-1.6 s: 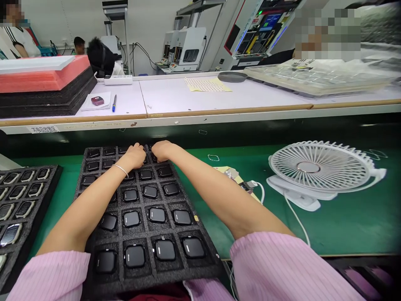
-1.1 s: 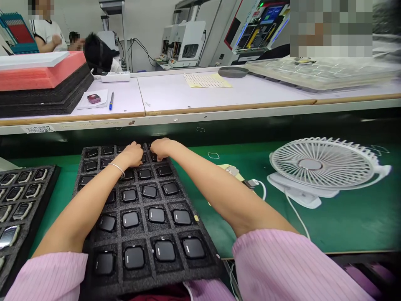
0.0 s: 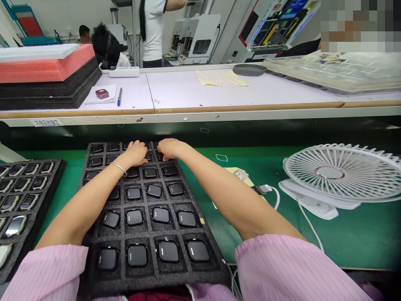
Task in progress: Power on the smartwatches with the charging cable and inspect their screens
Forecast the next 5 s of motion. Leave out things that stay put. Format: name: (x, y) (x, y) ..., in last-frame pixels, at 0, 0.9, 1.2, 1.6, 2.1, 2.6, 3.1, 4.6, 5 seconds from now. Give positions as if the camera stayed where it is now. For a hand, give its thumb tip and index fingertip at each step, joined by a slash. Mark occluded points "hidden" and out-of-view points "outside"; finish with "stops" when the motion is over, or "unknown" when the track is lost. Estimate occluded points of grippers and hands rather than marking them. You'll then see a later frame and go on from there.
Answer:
left hand: (146, 162)/(146, 156) (91, 184)/(94, 176) (91, 184)/(94, 177) (91, 184)/(95, 177) (91, 184)/(94, 177) (91, 183)/(94, 177) (92, 184)/(95, 176) (133, 179)/(133, 171) (134, 179)/(133, 171)
right hand: (166, 161)/(161, 154) (112, 182)/(114, 174) (113, 184)/(114, 174) (113, 184)/(114, 175) (113, 184)/(113, 174) (113, 184)/(113, 174) (113, 184)/(114, 175) (151, 176)/(148, 171) (150, 177)/(149, 172)

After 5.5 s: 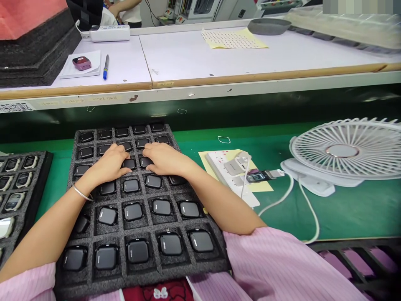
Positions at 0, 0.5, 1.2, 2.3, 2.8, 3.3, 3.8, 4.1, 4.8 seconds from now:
black foam tray of black smartwatches: (131, 191) (131, 191) (131, 191) (131, 191) (131, 191) (131, 188) (134, 180) stops
left hand: (129, 170)/(128, 161) (129, 171)/(129, 161) (130, 170)/(129, 159) (86, 199)/(85, 188) (86, 198)/(85, 187) (88, 194)/(88, 184) (92, 184)/(92, 176) stops
right hand: (147, 167)/(146, 160) (147, 167)/(147, 161) (147, 168)/(144, 162) (169, 165)/(167, 158) (168, 165)/(168, 158) (168, 163)/(169, 157) (171, 159)/(172, 153) stops

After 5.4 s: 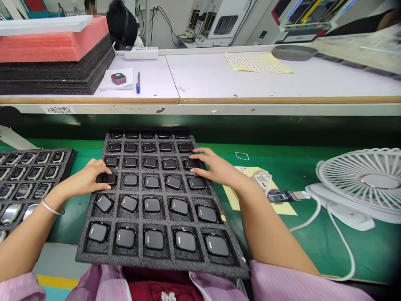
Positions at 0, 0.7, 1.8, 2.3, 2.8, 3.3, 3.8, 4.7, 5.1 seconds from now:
left hand: (112, 186)/(111, 175) (132, 187)/(130, 174) (134, 187)/(133, 177) (134, 187)/(133, 177) (135, 186)/(134, 177) (134, 188)/(133, 177) (147, 181)/(149, 170) (173, 189)/(172, 177) (172, 189)/(172, 177)
right hand: (192, 168)/(189, 159) (153, 188)/(155, 178) (153, 190)/(151, 179) (153, 190)/(151, 179) (154, 190)/(151, 179) (153, 190)/(151, 179) (168, 176)/(162, 167) (196, 188)/(193, 179) (196, 188)/(194, 180)

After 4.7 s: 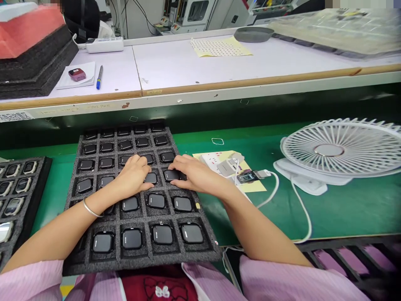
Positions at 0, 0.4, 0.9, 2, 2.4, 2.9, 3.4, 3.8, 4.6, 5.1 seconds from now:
left hand: (150, 185)/(149, 173) (150, 186)/(149, 174) (151, 185)/(149, 174) (151, 185)/(149, 174) (159, 207)/(156, 194) (156, 210)/(152, 196) (158, 211)/(155, 199) stops
right hand: (172, 181)/(169, 172) (172, 181)/(170, 173) (172, 181)/(170, 174) (172, 181)/(170, 173) (184, 206)/(179, 196) (182, 207)/(180, 196) stops

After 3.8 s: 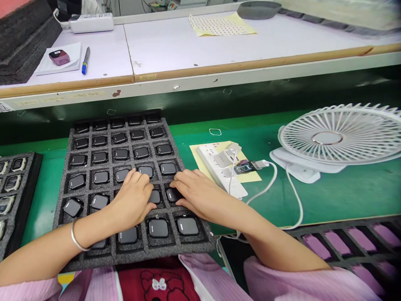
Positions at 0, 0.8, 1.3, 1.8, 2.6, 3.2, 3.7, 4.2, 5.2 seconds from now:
left hand: (154, 203)/(151, 193) (153, 203)/(153, 193) (154, 203)/(152, 193) (103, 207)/(106, 198) (99, 210)/(103, 199) (101, 210)/(104, 200) (101, 211)/(104, 199) (101, 210)/(104, 199) (69, 218)/(73, 202)
right hand: (176, 198)/(173, 190) (175, 198)/(173, 190) (175, 198)/(172, 190) (158, 201)/(152, 193) (127, 209)/(126, 196) (127, 210)/(126, 196) (129, 210)/(126, 196) (128, 210)/(126, 196) (173, 227)/(168, 216)

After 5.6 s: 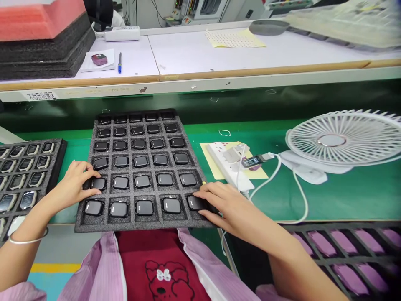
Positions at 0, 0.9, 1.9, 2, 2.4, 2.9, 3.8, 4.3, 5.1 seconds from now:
left hand: (101, 189)/(98, 178) (102, 189)/(100, 179) (101, 189)/(100, 178) (101, 189)/(100, 179) (102, 189)/(101, 179) (102, 189)/(101, 179) (141, 213)/(144, 202) (143, 213)/(147, 204) (142, 214)/(148, 203)
right hand: (201, 207)/(193, 200) (198, 206)/(193, 201) (198, 207)/(194, 200) (198, 207)/(195, 199) (198, 207)/(193, 199) (197, 206)/(194, 199) (173, 212)/(173, 201) stops

